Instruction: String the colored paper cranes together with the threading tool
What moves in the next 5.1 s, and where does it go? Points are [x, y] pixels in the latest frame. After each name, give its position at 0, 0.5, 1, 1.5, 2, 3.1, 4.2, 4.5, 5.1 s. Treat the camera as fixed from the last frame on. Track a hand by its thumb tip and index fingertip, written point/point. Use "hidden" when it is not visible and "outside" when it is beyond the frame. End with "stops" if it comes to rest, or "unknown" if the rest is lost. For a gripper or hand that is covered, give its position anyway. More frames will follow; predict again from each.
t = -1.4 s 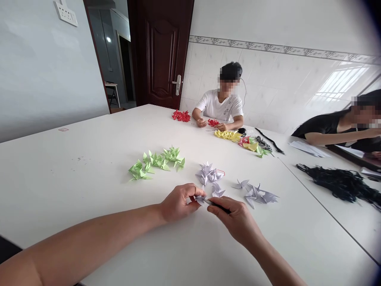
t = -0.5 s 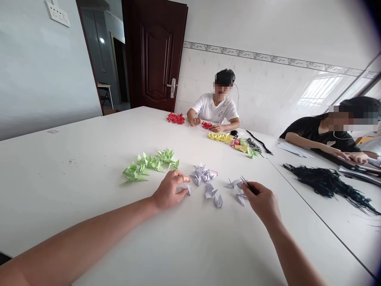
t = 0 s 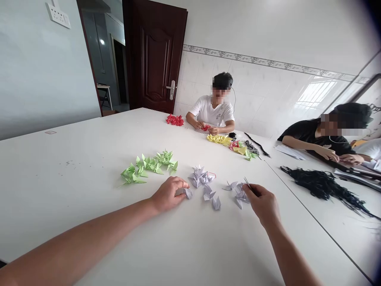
black tweezers: [252, 189] [233, 197] [205, 216] [205, 211] [207, 206] [207, 207] [214, 203] [207, 207] [239, 191]
lavender paper crane: [188, 193] [190, 198] [193, 206] [192, 206] [190, 198] [195, 199] [195, 196] [198, 202] [235, 194]
left hand: [186, 196]/[190, 190] [186, 197]/[190, 196] [188, 203]/[194, 202] [189, 193]/[195, 191] [192, 204]/[196, 198] [190, 200]/[194, 192] [191, 197]/[192, 191] [194, 202]/[194, 196] [191, 203]/[196, 201]
right hand: [243, 186]/[244, 189] [222, 192]/[222, 194] [198, 215]/[193, 205] [195, 210]/[196, 212] [197, 204]/[197, 204] [203, 205]/[201, 209] [205, 203]/[205, 203] [200, 209]/[199, 209] [234, 190]/[235, 190]

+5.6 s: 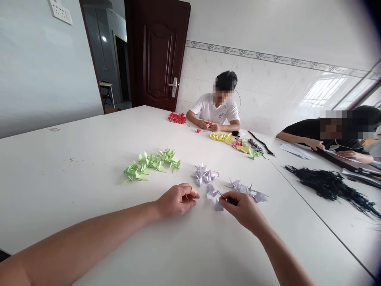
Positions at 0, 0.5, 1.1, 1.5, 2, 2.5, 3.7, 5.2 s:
black tweezers: [229, 199] [217, 206] [214, 207] [215, 206] [213, 206] stops
lavender paper crane: [218, 205] [199, 197] [196, 195] [197, 196] [197, 198] [197, 198] [198, 198] [198, 203]
right hand: [221, 199]/[222, 207] [204, 206]/[203, 204] [206, 205]/[204, 209] [207, 204]/[208, 215] [206, 205]/[202, 210] [206, 205]/[203, 211] [207, 205]/[210, 214] [200, 212]/[200, 194]

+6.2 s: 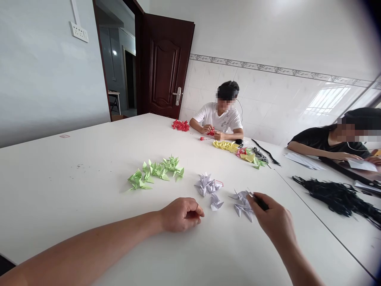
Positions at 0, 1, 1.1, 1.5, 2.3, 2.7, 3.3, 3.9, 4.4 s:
black tweezers: [258, 201] [270, 200] [271, 200] [269, 199] [241, 206] [222, 217] [222, 216] [214, 225] [217, 223]
lavender paper crane: [216, 203] [216, 203] [216, 203] [216, 203] [216, 203] [216, 203] [213, 204] [204, 211] [202, 210]
left hand: [198, 222]/[203, 220] [198, 222]/[203, 220] [198, 221]/[203, 219] [198, 221]/[203, 220] [198, 223]/[203, 220] [199, 222]/[204, 219] [198, 222]/[204, 219] [201, 224]/[209, 210] [196, 220]/[207, 208]
right hand: [248, 197]/[250, 199] [260, 196]/[264, 196] [260, 195]/[265, 194] [260, 195]/[264, 192] [234, 202]/[232, 196] [220, 216]/[214, 201] [218, 214]/[213, 207] [208, 222]/[199, 221] [211, 220]/[202, 207]

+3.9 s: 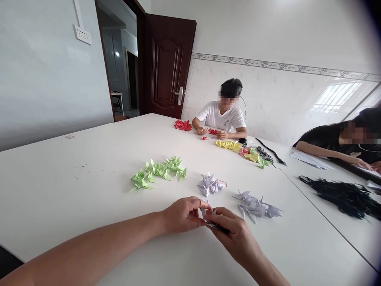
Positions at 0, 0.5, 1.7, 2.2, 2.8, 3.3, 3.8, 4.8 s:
black tweezers: [217, 226] [221, 225] [221, 221] [220, 218] [220, 219] [221, 220] [223, 220] [254, 205]
lavender paper crane: [207, 212] [205, 211] [204, 213] [203, 210] [205, 213] [205, 214] [205, 210] [244, 205]
left hand: [204, 225]/[212, 211] [198, 221]/[210, 210] [196, 220]/[209, 214] [199, 212]/[205, 206] [201, 218]/[207, 212] [201, 218]/[207, 212] [199, 220]/[208, 214] [208, 206]/[209, 201]
right hand: [211, 224]/[202, 222] [214, 222]/[205, 208] [214, 219]/[209, 214] [212, 216]/[210, 216] [211, 217]/[210, 220] [210, 219]/[210, 218] [214, 217]/[211, 217] [247, 201]/[247, 205]

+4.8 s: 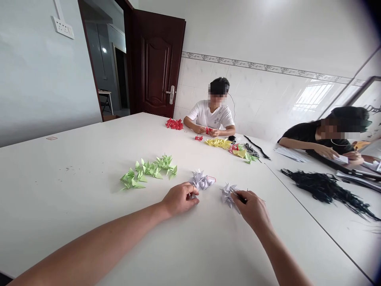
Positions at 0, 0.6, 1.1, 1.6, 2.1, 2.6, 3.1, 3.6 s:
black tweezers: [240, 197] [213, 209] [210, 210] [209, 210] [209, 212] [214, 208] [209, 210] [239, 195]
lavender paper crane: [193, 193] [197, 200] [198, 201] [199, 203] [199, 204] [201, 201] [201, 206] [229, 196]
left hand: [198, 201]/[198, 197] [195, 202]/[200, 203] [194, 205]/[204, 193] [197, 208]/[204, 192] [197, 208]/[204, 192] [198, 207]/[203, 192] [199, 209]/[205, 193] [196, 191]/[197, 183]
right hand: [233, 194]/[233, 198] [205, 209]/[204, 212] [205, 209]/[208, 221] [205, 210]/[209, 220] [205, 210]/[208, 222] [207, 207]/[205, 214] [202, 208]/[202, 213] [231, 192]/[232, 200]

